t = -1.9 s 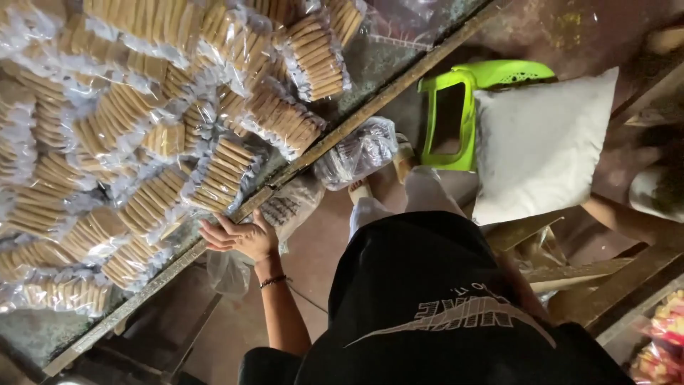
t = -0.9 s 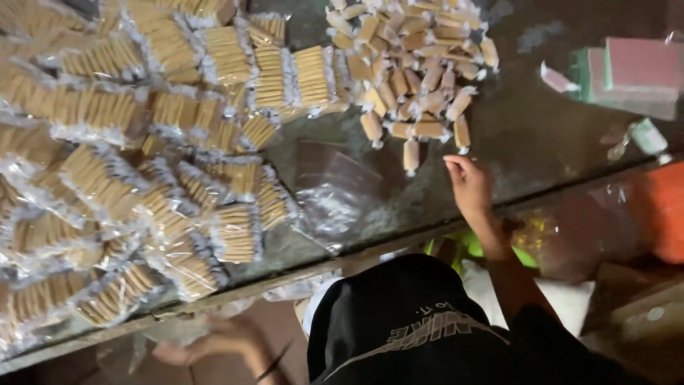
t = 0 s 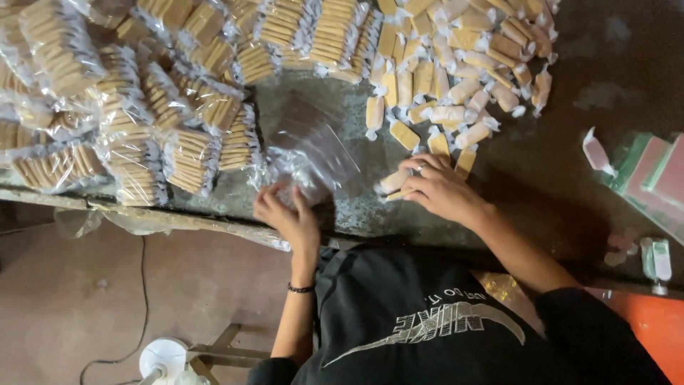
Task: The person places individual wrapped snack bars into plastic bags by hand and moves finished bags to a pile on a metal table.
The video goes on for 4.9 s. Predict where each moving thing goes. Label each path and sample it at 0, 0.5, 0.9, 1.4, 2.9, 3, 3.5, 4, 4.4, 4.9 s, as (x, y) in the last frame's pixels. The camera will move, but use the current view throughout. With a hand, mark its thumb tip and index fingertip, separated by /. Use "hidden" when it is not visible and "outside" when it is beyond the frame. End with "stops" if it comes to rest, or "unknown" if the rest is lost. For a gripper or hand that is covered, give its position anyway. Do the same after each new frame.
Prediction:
clear plastic bag: (308, 160) (325, 162) (339, 160) (336, 158) (327, 153) (328, 153) (344, 148) (372, 152) (385, 158) (404, 157)
bunch of wrapped snack bars: (397, 184) (397, 141) (396, 152) (443, 152) (438, 168) (440, 169) (442, 169) (402, 185) (417, 185) (411, 171)
left hand: (300, 189)/(284, 182) (333, 156)/(330, 157) (376, 158)/(357, 160) (367, 159)/(357, 169) (382, 168)/(366, 161) (375, 163)/(364, 161) (377, 164)/(373, 162) (385, 186)/(391, 161) (399, 197)/(414, 161) (427, 201)/(442, 191)
right hand: (405, 196)/(409, 192) (400, 153)/(402, 139) (401, 161)/(410, 137) (444, 166)/(452, 148) (433, 178)/(449, 159) (433, 177)/(450, 159) (435, 176)/(452, 159) (404, 197)/(414, 175) (410, 195)/(418, 175) (412, 188)/(412, 171)

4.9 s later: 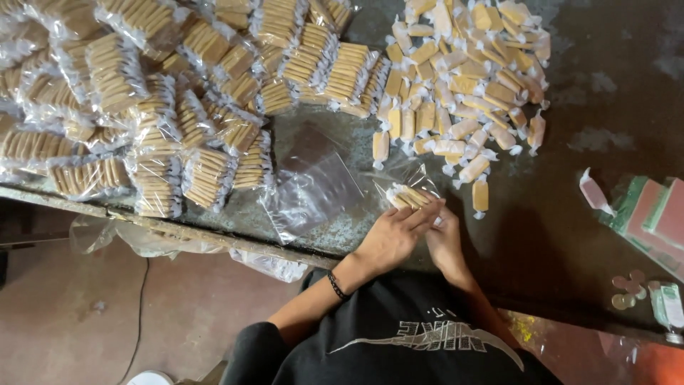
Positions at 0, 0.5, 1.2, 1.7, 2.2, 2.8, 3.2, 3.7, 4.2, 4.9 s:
clear plastic bag: (406, 190) (412, 197) (430, 210) (422, 238) (438, 219) (342, 180) (331, 181) (328, 184) (335, 173) (364, 205)
bunch of wrapped snack bars: (409, 198) (406, 195) (418, 207) (417, 238) (418, 219) (332, 204) (323, 208) (319, 210) (328, 201) (344, 209)
bunch of wrapped snack bars: hidden hidden hidden hidden hidden (479, 189) (457, 182) (425, 175) (403, 173) (433, 192)
left hand: (423, 226)/(438, 217) (436, 248)/(455, 241) (438, 212)/(433, 224) (416, 211)/(418, 239) (424, 210)/(435, 214) (330, 193)/(338, 194) (321, 199)/(331, 192) (315, 201)/(327, 191) (324, 187)/(335, 183) (357, 204)/(364, 195)
right hand: (411, 215)/(411, 198) (422, 224)/(428, 199) (409, 215)/(434, 194) (411, 264)/(411, 224) (440, 220)/(448, 196) (483, 196)/(483, 186) (455, 189)/(459, 170) (421, 183)/(428, 160) (402, 181)/(399, 164) (440, 203)/(434, 174)

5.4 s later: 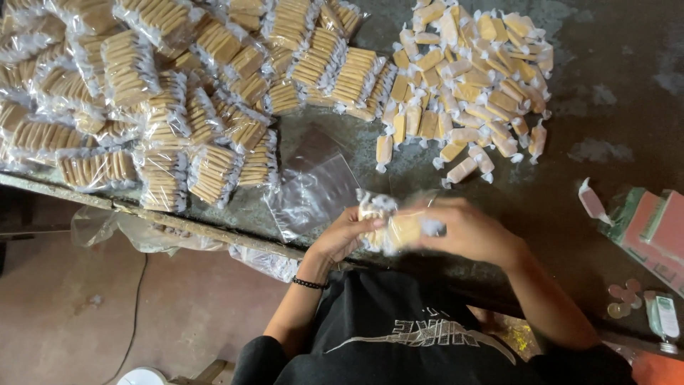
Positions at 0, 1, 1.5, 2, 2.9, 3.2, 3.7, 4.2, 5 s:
clear plastic bag: (390, 222) (371, 211) (355, 208) (353, 213) (358, 216) (359, 214) (381, 200) (401, 220) (419, 211)
bunch of wrapped snack bars: (371, 217) (354, 217) (343, 215) (341, 219) (342, 219) (344, 217) (350, 198) (374, 212) (382, 210)
bunch of wrapped snack bars: (411, 227) (363, 210) (350, 209) (348, 214) (352, 218) (353, 216) (370, 199) (397, 221) (410, 212)
bunch of wrapped snack bars: hidden hidden (455, 162) (454, 151) (462, 150) (463, 149) (476, 180) (431, 240) (438, 212)
left hand: (387, 221)/(388, 219) (345, 212)/(372, 202) (333, 209)/(360, 203) (328, 215)/(357, 206) (334, 215)/(360, 206) (335, 214)/(364, 206) (348, 194)/(374, 187) (385, 216)/(398, 203) (364, 209)/(405, 175)
right hand: (417, 242)/(402, 217) (527, 139)/(519, 143) (462, 167)/(465, 161) (445, 167)/(445, 156) (455, 158)/(463, 148) (453, 156)/(462, 135) (467, 194)/(484, 170) (437, 251)/(422, 231) (451, 210)/(455, 198)

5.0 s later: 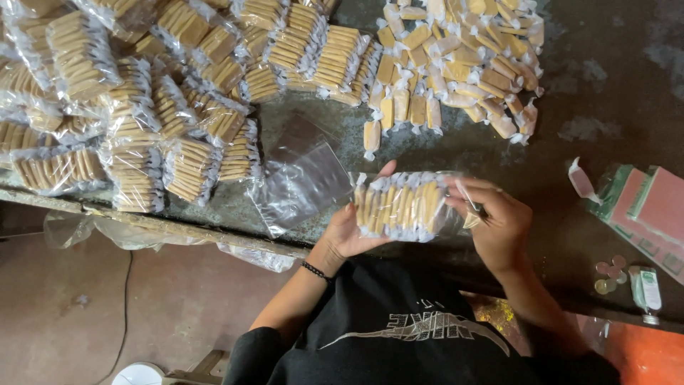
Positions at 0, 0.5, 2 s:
clear plastic bag: (408, 205) (410, 203) (395, 187)
bunch of wrapped snack bars: (371, 205) (378, 220) (396, 173)
bunch of wrapped snack bars: (400, 206) (401, 209) (398, 187)
bunch of wrapped snack bars: (429, 206) (420, 202) (399, 201)
left hand: (351, 205)/(393, 167) (350, 206)/(398, 177) (380, 199)/(378, 190)
right hand: (441, 204)/(445, 192) (441, 211)/(445, 207) (418, 198)/(426, 210)

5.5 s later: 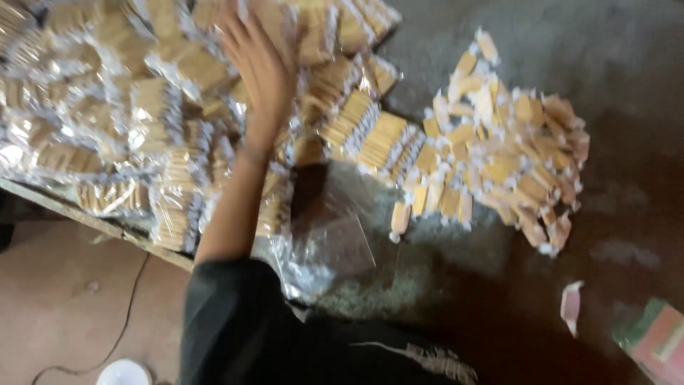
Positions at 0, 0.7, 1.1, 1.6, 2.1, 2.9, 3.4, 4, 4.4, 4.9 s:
clear plastic bag: (326, 244) (355, 246) (352, 258) (318, 251) (299, 252) (287, 251) (292, 248) (310, 237) (353, 249) (333, 238)
bunch of wrapped snack bars: hidden hidden hidden (445, 225) (443, 264) (465, 238) (444, 260) (400, 267) (406, 278) (415, 278)
left hand: (292, 57)/(248, 24) (359, 275)/(366, 250) (351, 269)/(360, 263) (310, 267)/(313, 279) (284, 258)/(284, 268) (268, 262)/(272, 252) (268, 261)/(260, 258) (290, 266)/(290, 250) (399, 266)/(407, 248) (313, 236)/(322, 240)
right hand: (625, 344)/(612, 318) (390, 269)/(401, 266) (390, 283)/(391, 285) (442, 255)/(442, 236) (447, 279)/(455, 274) (456, 244)/(467, 236) (448, 255)/(443, 245) (409, 274)/(411, 252) (405, 288)/(414, 263) (409, 285)/(427, 276)

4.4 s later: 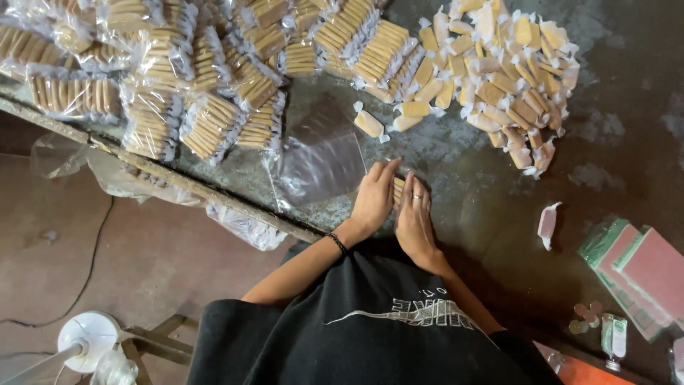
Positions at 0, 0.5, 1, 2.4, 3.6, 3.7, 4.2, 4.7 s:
clear plastic bag: (347, 166) (330, 147) (398, 171) (446, 237) (308, 160) (287, 161) (290, 154) (295, 158)
bunch of wrapped snack bars: (400, 190) (409, 190) (435, 213) (433, 225) (291, 180) (273, 180) (280, 176) (283, 175)
bunch of wrapped snack bars: (419, 105) (419, 105) (419, 105) (419, 105) (417, 102) (419, 128) (443, 160) (443, 160)
wrapped snack bar: (370, 123) (370, 123) (370, 123) (370, 123) (370, 123) (370, 123) (367, 90) (406, 129)
left hand: (394, 177)/(403, 159) (311, 132)/(321, 140) (409, 209)/(425, 190) (396, 166)/(412, 194) (306, 193)/(312, 182) (281, 188)/(289, 176) (284, 186)/(289, 170) (290, 188)/(298, 171)
right hand: (398, 203)/(408, 176) (402, 197)/(421, 187) (425, 219)/(444, 203) (424, 234)/(444, 217) (398, 114)/(403, 94) (400, 133)/(408, 109) (367, 127)/(363, 120) (398, 146)/(398, 136)

